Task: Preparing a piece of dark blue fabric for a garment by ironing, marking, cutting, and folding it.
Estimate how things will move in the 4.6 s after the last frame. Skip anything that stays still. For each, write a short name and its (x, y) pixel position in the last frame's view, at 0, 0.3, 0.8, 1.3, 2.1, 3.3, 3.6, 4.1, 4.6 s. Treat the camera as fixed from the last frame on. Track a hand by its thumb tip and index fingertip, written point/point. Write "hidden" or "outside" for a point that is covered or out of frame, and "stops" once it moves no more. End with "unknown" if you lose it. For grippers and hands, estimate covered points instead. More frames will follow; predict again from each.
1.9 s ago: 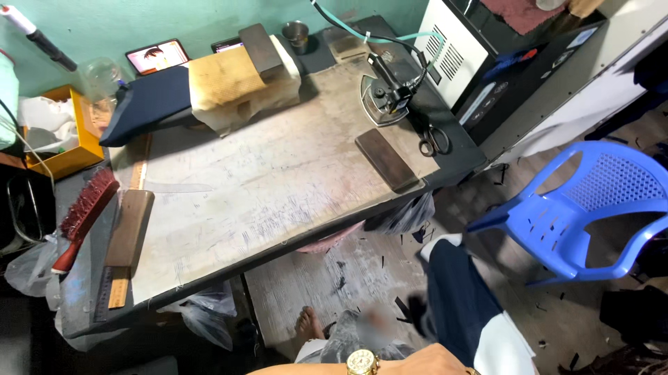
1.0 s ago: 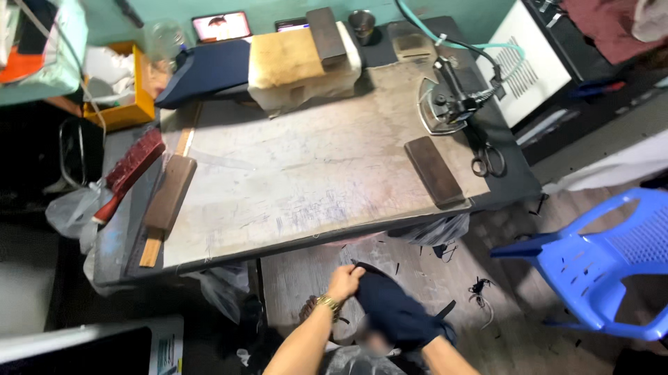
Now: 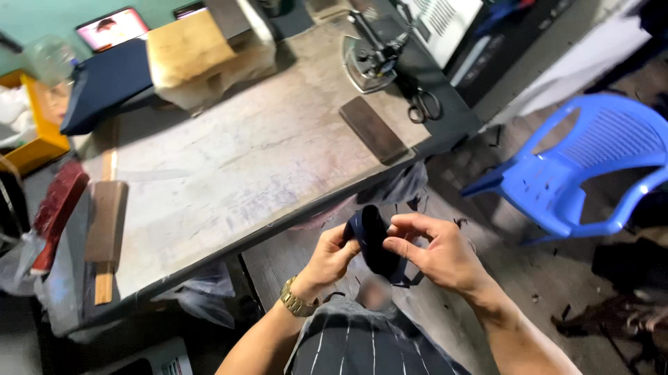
dark blue fabric sleeve: (376, 245) (408, 240) (428, 227) (457, 230) (598, 222) (563, 276) (512, 289) (536, 262) (524, 230)
left hand: (370, 237)/(373, 238) (398, 229)/(405, 220) (416, 234)/(407, 220) (437, 218)/(444, 218) (565, 219)/(567, 204) (553, 241)/(536, 221) (605, 276)/(565, 245) (523, 233)/(510, 217) (486, 260)/(492, 244)
right hand: (386, 238)/(390, 220) (416, 229)/(419, 213) (451, 203)/(443, 191) (472, 219)/(470, 201) outside/(651, 223) (642, 253)/outside (626, 275)/(641, 219) (625, 282)/(609, 268) (550, 273)/(532, 256)

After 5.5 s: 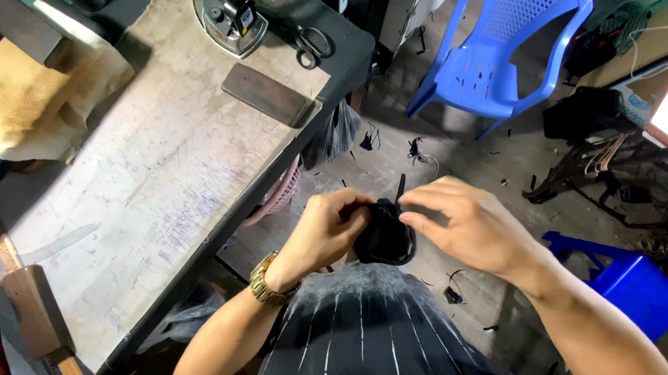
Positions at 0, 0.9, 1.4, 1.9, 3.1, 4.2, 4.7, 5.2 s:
dark blue fabric sleeve: (384, 235) (348, 233) (343, 250) (341, 248) (310, 236) (296, 221) (298, 249) (159, 263)
left hand: (363, 216)/(373, 207) (324, 229)/(336, 223) (332, 236)/(331, 235) (329, 230)/(319, 233) (301, 260)/(277, 263) (297, 240)/(278, 239) (272, 237)/(258, 234) outside
right hand: (409, 211)/(398, 199) (368, 206)/(343, 207) (356, 242)/(346, 221) (354, 227)/(339, 216) (348, 244)/(324, 229) (311, 234)/(300, 218) (301, 236)/(284, 222) (289, 147)/(282, 147)

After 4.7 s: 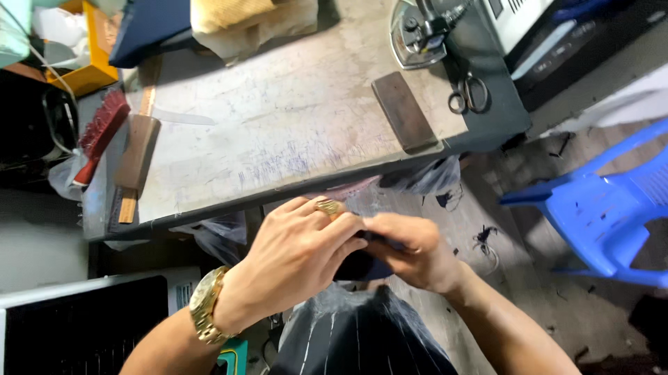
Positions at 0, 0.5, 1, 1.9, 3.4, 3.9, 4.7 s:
dark blue fabric sleeve: (365, 260) (251, 188) (16, 85) (290, 137) (296, 143) (293, 134) (273, 143)
dark brown flat wooden block: (404, 112) (404, 112) (394, 105) (348, 45) stops
left hand: (361, 239)/(353, 229) (71, 163)/(76, 168) outside (224, 140)/(220, 150) (201, 153)/(190, 158) (180, 109)/(181, 108) (231, 142)/(227, 131)
right hand: (367, 248)/(363, 228) (396, 166)/(389, 161) (381, 119)/(394, 105) (373, 113)/(384, 103) (379, 133)/(398, 120) (375, 130)/(394, 117) (348, 120)/(348, 109)

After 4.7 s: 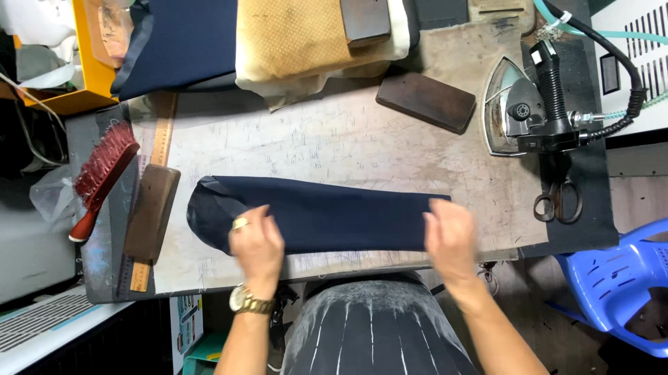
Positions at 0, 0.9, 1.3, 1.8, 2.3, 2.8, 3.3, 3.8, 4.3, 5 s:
left hand: (275, 219)/(272, 206) (312, 203)/(306, 177) (289, 201)/(270, 175) (304, 191)/(296, 171) (281, 188)/(273, 184) (278, 186)/(276, 185) (270, 185)/(267, 182) (274, 184)/(270, 183) (270, 179)/(267, 180) (258, 180)/(256, 183)
right hand: (423, 217)/(425, 203) (352, 218)/(354, 201) (417, 227)/(432, 208) (391, 224)/(393, 204) (389, 226)/(391, 209) (291, 187)/(290, 176) (276, 185)/(270, 177) (284, 185)/(282, 176) (279, 178)/(274, 165) (274, 181)/(264, 170)

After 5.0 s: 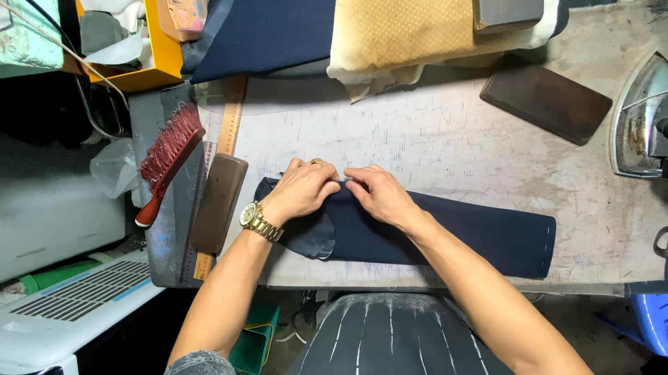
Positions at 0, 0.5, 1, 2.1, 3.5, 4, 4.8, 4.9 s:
dark blue fabric sleeve: (395, 233) (405, 224) (405, 224) (401, 231) (402, 221) stops
left hand: (336, 184)/(331, 186) (369, 209)/(370, 185) (361, 203)/(363, 185) (361, 190)/(357, 187) (362, 201)/(366, 185) stops
right hand: (352, 185)/(341, 172) (376, 215)/(373, 203) (376, 219)/(370, 208) (368, 193)/(362, 178) (374, 208)/(370, 200) (372, 202)/(367, 195) (368, 207)/(366, 196) (368, 207)/(367, 196)

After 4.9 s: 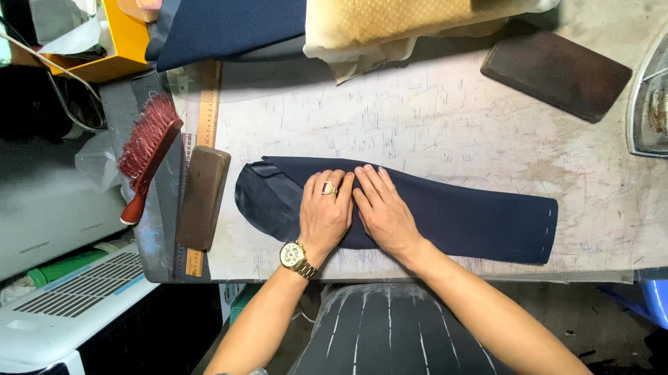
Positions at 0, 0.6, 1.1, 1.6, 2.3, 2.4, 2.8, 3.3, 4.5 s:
left hand: (348, 189)/(352, 172) (352, 195)/(351, 171) (351, 190)/(345, 165) (342, 182)/(337, 158) (323, 166)/(322, 161) (322, 168)/(322, 165) (268, 172)/(271, 163) (259, 177)/(255, 175) (271, 175)/(274, 175)
right hand: (358, 199)/(356, 187) (356, 200)/(356, 189) (357, 200)/(357, 189) (356, 201)/(356, 190) (354, 192)/(352, 184) (345, 177)/(342, 168) (337, 167)/(329, 152) (329, 167)/(330, 150) (338, 169)/(338, 154)

